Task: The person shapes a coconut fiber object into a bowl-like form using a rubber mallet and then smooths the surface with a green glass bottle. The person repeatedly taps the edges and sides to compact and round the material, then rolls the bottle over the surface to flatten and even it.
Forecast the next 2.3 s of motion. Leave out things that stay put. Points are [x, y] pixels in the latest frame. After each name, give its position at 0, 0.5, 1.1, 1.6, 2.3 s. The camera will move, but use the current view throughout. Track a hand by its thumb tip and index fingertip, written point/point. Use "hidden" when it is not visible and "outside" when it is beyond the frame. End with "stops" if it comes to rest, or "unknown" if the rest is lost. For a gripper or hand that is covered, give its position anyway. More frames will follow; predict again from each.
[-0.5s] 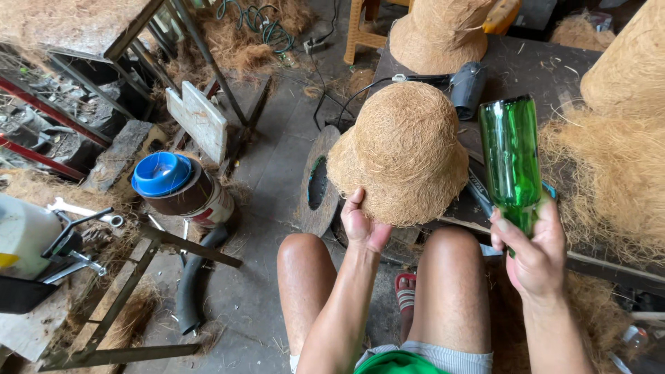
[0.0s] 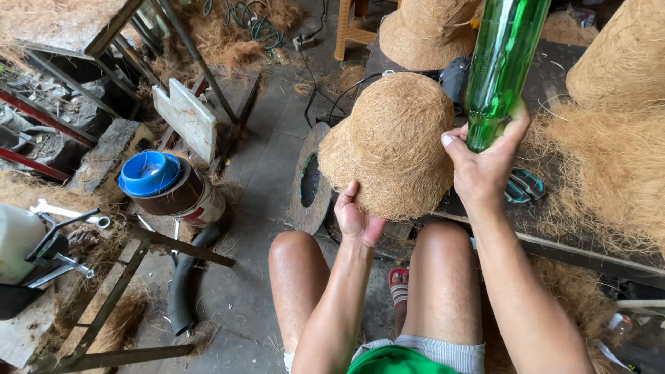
coconut fiber hat: [391, 145] [394, 142] [402, 147] [412, 144] [419, 118]
green glass bottle: [503, 64] [604, 114] [481, 147] [431, 172] [445, 149]
left hand: [357, 182]/[368, 168] [348, 180]/[367, 157] [336, 161]/[397, 133] [339, 158]/[383, 130] [355, 125]/[398, 110]
right hand: [447, 133]/[505, 95] [570, 164]/[605, 136] [498, 197]/[533, 155] [461, 227]/[471, 188] [473, 213]/[466, 177]

